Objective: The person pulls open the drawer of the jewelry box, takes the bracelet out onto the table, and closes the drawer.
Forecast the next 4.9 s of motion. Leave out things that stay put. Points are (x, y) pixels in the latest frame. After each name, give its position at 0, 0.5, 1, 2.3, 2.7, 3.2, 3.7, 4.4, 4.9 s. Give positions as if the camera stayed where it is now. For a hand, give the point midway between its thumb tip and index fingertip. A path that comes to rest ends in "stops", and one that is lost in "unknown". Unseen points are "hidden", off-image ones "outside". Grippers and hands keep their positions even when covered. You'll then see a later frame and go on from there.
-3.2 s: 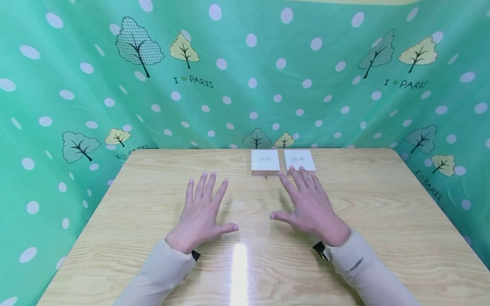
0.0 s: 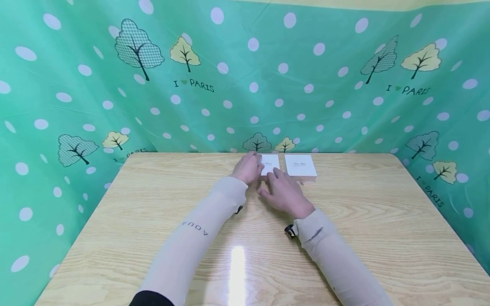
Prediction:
left hand: (260, 161) (260, 161) (259, 161) (257, 164) (256, 164) (255, 165) (251, 162) (249, 163) (248, 166)
right hand: (261, 188) (261, 188) (261, 189) (260, 191) (260, 191) (259, 190) (269, 179) (270, 180) (269, 183)

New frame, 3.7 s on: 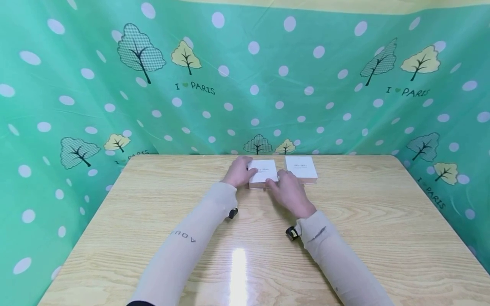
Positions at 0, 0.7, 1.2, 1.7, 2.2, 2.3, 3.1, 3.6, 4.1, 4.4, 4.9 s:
white jewelry box with drawer: (263, 173) (263, 174) (261, 176) (260, 177) (258, 180) (258, 180) (256, 181) (254, 182) stops
left hand: (252, 163) (250, 165) (248, 168) (246, 170) (244, 173) (243, 174) (240, 176) (239, 178) (238, 179) stops
right hand: (269, 180) (270, 182) (269, 185) (269, 185) (268, 186) (267, 186) (266, 188) stops

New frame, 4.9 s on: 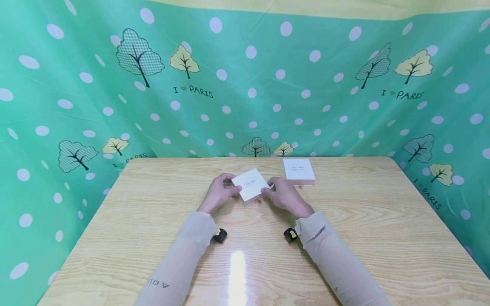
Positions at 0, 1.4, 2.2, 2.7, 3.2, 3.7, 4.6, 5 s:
white jewelry box with drawer: (250, 186) (247, 188) (246, 189) (244, 190) (241, 190) (238, 191) (233, 192) (231, 193)
left hand: (235, 184) (230, 189) (229, 191) (227, 192) (224, 193) (221, 194) (216, 197) (214, 198)
right hand: (262, 191) (257, 190) (256, 189) (255, 189) (252, 190) (249, 190) (244, 190) (242, 189)

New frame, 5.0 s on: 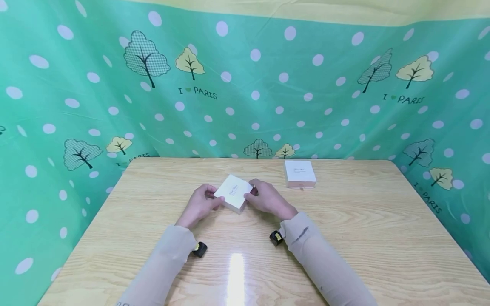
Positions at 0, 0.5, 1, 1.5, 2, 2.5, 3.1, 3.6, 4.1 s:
white jewelry box with drawer: (234, 193) (231, 193) (229, 194) (228, 194) (227, 194) (225, 193) (223, 193) (220, 193) (219, 194)
left hand: (217, 198) (213, 199) (212, 200) (212, 198) (212, 197) (209, 197) (208, 199) (205, 199) (203, 199)
right hand: (244, 190) (241, 189) (239, 189) (239, 196) (236, 199) (232, 198) (229, 197) (228, 201) (226, 200)

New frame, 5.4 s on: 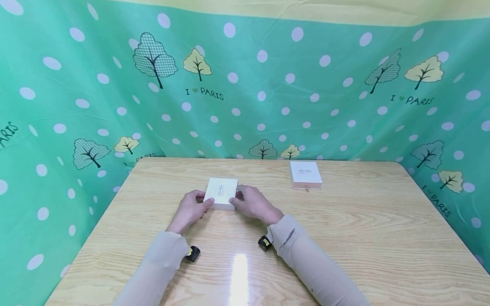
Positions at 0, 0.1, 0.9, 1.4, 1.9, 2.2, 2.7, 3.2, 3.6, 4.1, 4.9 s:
right hand: (228, 200) (228, 200) (235, 195) (236, 198) (236, 198) (236, 198) (236, 198) (238, 198) (239, 198) stops

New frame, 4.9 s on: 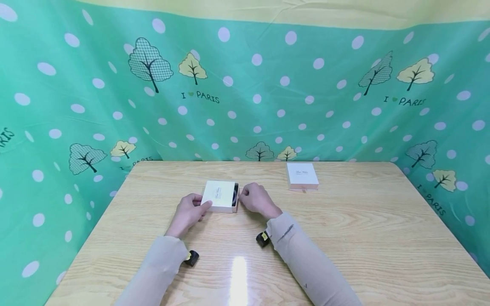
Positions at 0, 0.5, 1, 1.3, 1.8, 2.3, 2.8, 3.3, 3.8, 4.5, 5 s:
right hand: (240, 200) (241, 201) (242, 201) (242, 201) (243, 201) (245, 201) (247, 201) (249, 201) (250, 201) stops

